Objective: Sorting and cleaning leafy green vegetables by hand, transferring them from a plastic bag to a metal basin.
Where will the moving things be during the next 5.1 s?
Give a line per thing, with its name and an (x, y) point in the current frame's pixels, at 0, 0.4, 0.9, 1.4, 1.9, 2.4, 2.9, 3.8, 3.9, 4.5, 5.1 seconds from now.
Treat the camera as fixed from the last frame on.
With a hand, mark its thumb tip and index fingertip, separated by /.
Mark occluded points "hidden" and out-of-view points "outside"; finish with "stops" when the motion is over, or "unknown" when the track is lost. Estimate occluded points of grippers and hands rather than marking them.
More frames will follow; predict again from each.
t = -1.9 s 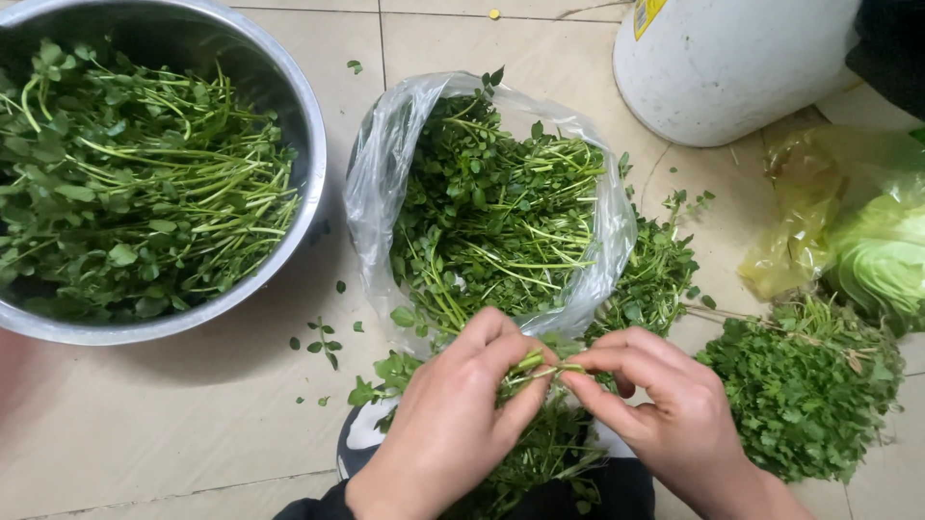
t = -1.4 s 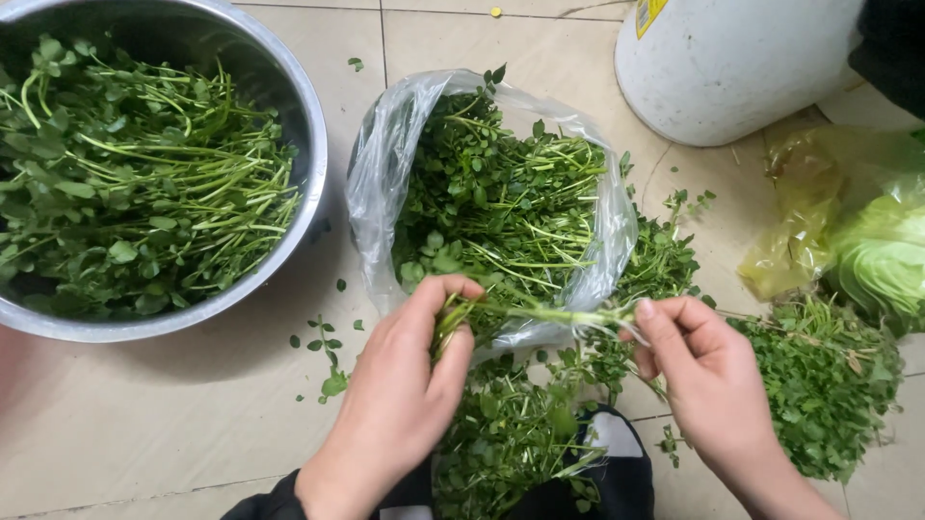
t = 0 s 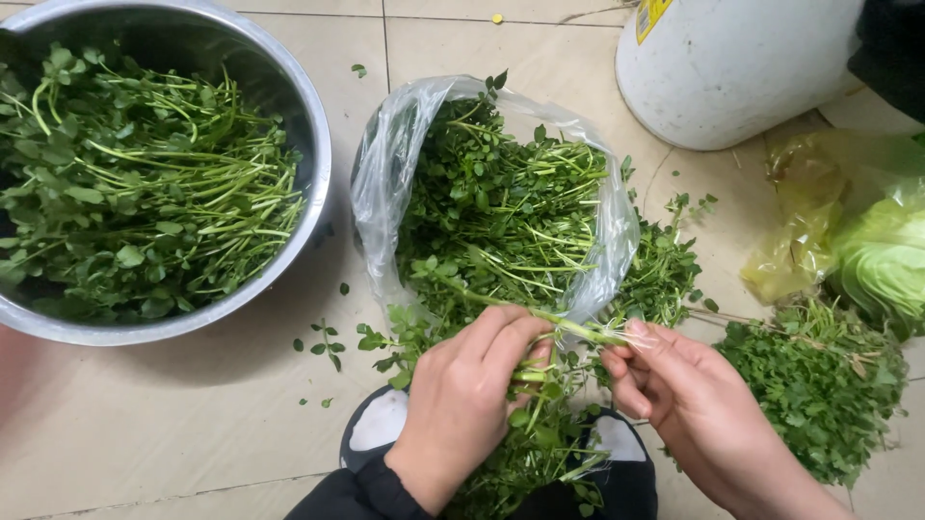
bunch of trimmed leafy stems: (470, 364) (477, 369) (381, 295) (332, 299) (429, 356) (442, 353) (409, 321) (48, 132) (108, 121) (155, 155) hidden
thick green stalk with white roots: (556, 322) (557, 324) (578, 286) (600, 301) (595, 332) (594, 321) (588, 342) hidden hidden hidden hidden
left hand: (536, 348)/(541, 326) (542, 341)/(535, 325) (379, 261)/(386, 242) (353, 242)/(360, 231) (542, 348)/(540, 322) (523, 341)/(542, 320) (445, 283)/(458, 264) (26, 162)/(66, 105) (88, 136)/(117, 100) (269, 175)/(219, 133) (309, 142)/(291, 168)
right hand: (632, 327)/(617, 366) (625, 335)/(607, 369) (699, 307)/(678, 329) (711, 299)/(696, 300) (713, 315)/(685, 320) (714, 326)/(686, 328) (699, 342)/(674, 349) (606, 401)/(603, 358) (604, 408)/(601, 365) (600, 440)/(597, 400) (665, 385)/(671, 394)

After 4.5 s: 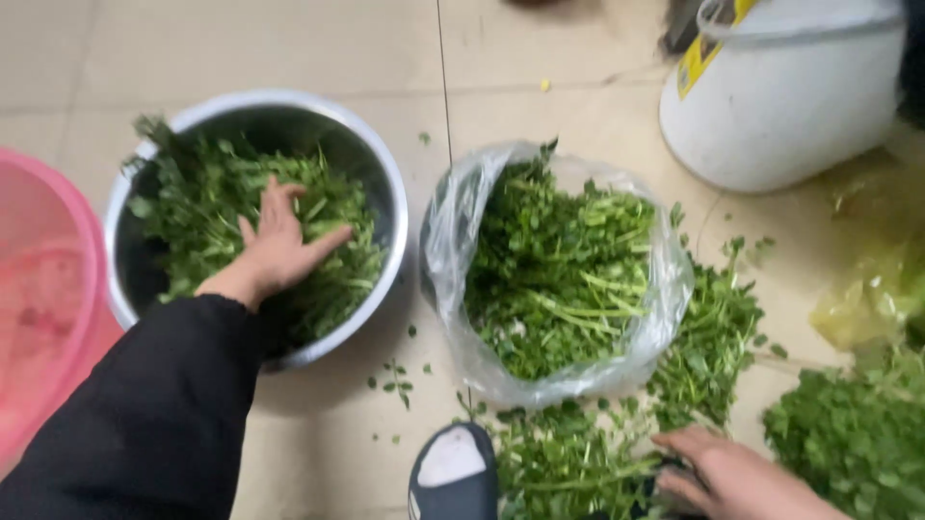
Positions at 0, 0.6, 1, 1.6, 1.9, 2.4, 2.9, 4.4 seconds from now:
leafy sprig bundle: hidden hidden hidden hidden (576, 302) (587, 318) (626, 406) (603, 383)
left hand: (348, 230)/(307, 196) (391, 209)/(375, 228) (487, 514)/(474, 506) outside/(524, 443) (529, 513)/(533, 432) (581, 470)/(564, 442) (616, 412)/(612, 399) (586, 368)/(593, 357)
right hand: (656, 483)/(650, 442) (719, 426)/(727, 436) (592, 346)/(598, 339) (624, 312)/(627, 305) (626, 318)/(626, 305) (658, 343)/(647, 335) (686, 423)/(667, 410) (708, 406)/(685, 407)

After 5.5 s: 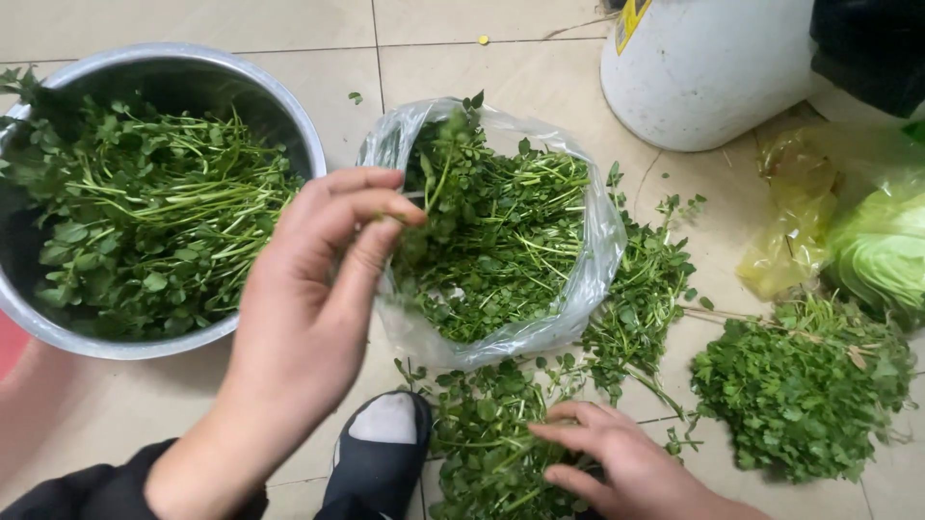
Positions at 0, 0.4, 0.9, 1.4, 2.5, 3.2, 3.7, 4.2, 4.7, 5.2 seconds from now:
leafy sprig bundle: (441, 181) (415, 306) (460, 328) (460, 330) (469, 361) (450, 358) (472, 389) (417, 307) (412, 319) (417, 344)
thin leafy green stalk: hidden hidden (527, 264) (535, 275) (530, 328) (526, 343) (516, 403) hidden hidden hidden
left hand: (389, 228)/(418, 217) (403, 254)/(433, 252) (475, 329)/(495, 331) (484, 346)/(480, 328) (504, 347)/(507, 327) (492, 372)/(507, 325) (531, 407)/(537, 376) (430, 312)/(454, 304) (402, 338)/(450, 310) (402, 384)/(436, 364)
right hand: (546, 475)/(524, 426) (576, 277)/(576, 272) (535, 286)/(543, 292) (550, 309)/(546, 313) (554, 410)/(550, 425) (545, 409)/(542, 422) (538, 421)/(542, 437) (543, 437)/(552, 443) (530, 290)/(566, 259) (556, 284)/(558, 295)

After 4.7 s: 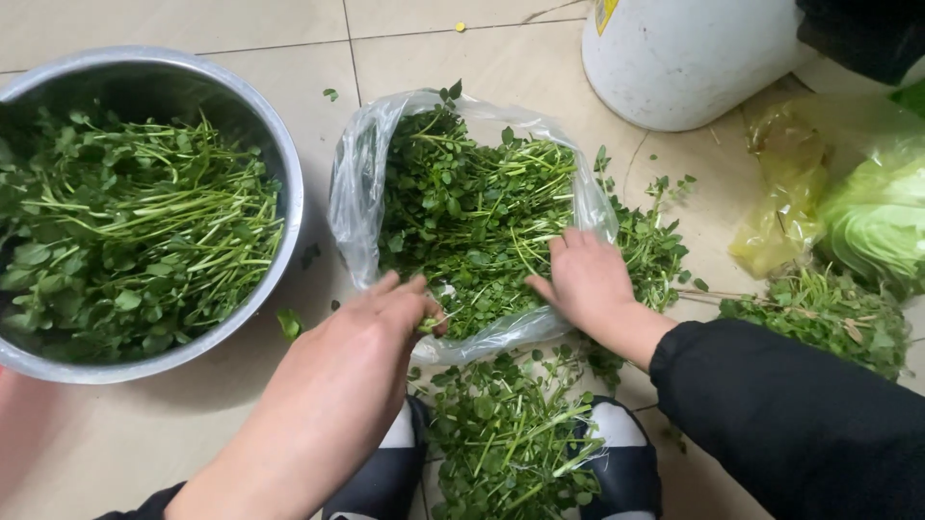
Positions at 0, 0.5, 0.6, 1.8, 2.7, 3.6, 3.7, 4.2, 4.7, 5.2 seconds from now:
leafy sprig bundle: (397, 325) (404, 349) (407, 353) (440, 356) (439, 375) (312, 253) (352, 260) (461, 390) (468, 394) (408, 321)
branched leafy green stalk: (523, 253) (531, 252) (528, 253) (539, 354) (524, 381) (504, 356) (504, 356) (525, 371) (525, 376) (534, 357)
left hand: (387, 345)/(436, 313) (391, 392)/(425, 369) (405, 392)/(436, 368) (490, 372)/(487, 356) (499, 407)/(507, 370) (284, 260)/(333, 224) (337, 316)/(414, 271) (500, 415)/(518, 375) (511, 416)/(519, 374) (441, 326)/(463, 300)
right hand: (521, 283)/(555, 250) (547, 276)/(550, 286) (542, 278)/(545, 281) (584, 388)/(574, 394) (551, 407)/(553, 426) (564, 396)/(547, 402) (562, 397)/(544, 403) (547, 401)/(534, 421) stops

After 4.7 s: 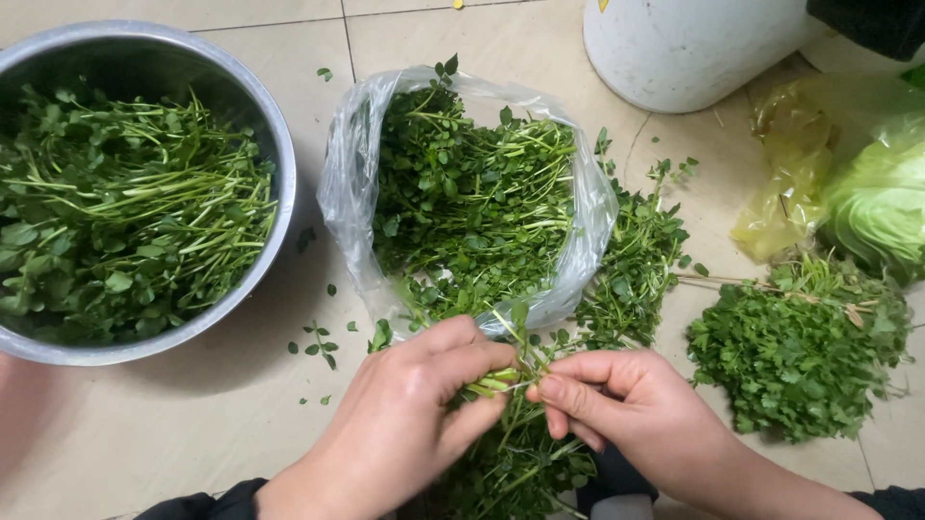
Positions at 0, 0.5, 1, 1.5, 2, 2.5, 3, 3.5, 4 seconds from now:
leafy sprig bundle: (462, 376) (400, 300) (462, 394) (465, 373) (352, 267) (401, 349) (428, 382) (442, 377) (428, 372)
branched leafy green stalk: (520, 358) (530, 339) (517, 390) (516, 389) hidden hidden hidden hidden hidden
small green sprig: hidden hidden hidden hidden hidden (547, 224) (506, 304) (494, 372) (491, 370)
left hand: (505, 397)/(514, 355) (434, 305)/(457, 280) (513, 415)/(525, 395) (509, 376)/(530, 369) (339, 217)/(365, 238) (401, 269)/(422, 272) (480, 318)/(478, 342) (471, 399)/(518, 347) (470, 391)/(479, 359)
right hand: (541, 388)/(526, 410) (545, 385)/(532, 408) (524, 422)/(542, 460) (524, 414)/(538, 459) (548, 402)/(526, 368) (556, 220)/(555, 236) (516, 344)/(510, 341) (510, 376)/(514, 391) (515, 370)/(513, 386)

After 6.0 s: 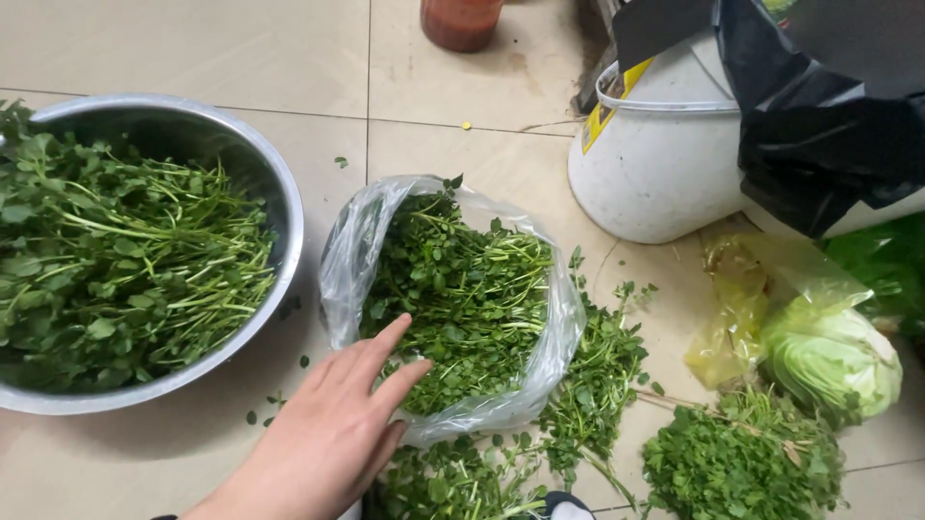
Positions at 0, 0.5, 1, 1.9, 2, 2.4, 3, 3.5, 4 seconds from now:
left hand: (401, 423)/(423, 363) (387, 435)/(414, 366) (391, 439)/(417, 369) (400, 466)/(428, 393) (402, 466)/(428, 394) (396, 471)/(424, 399) (390, 480)/(419, 407) (385, 484)/(414, 408) (380, 492)/(407, 412)

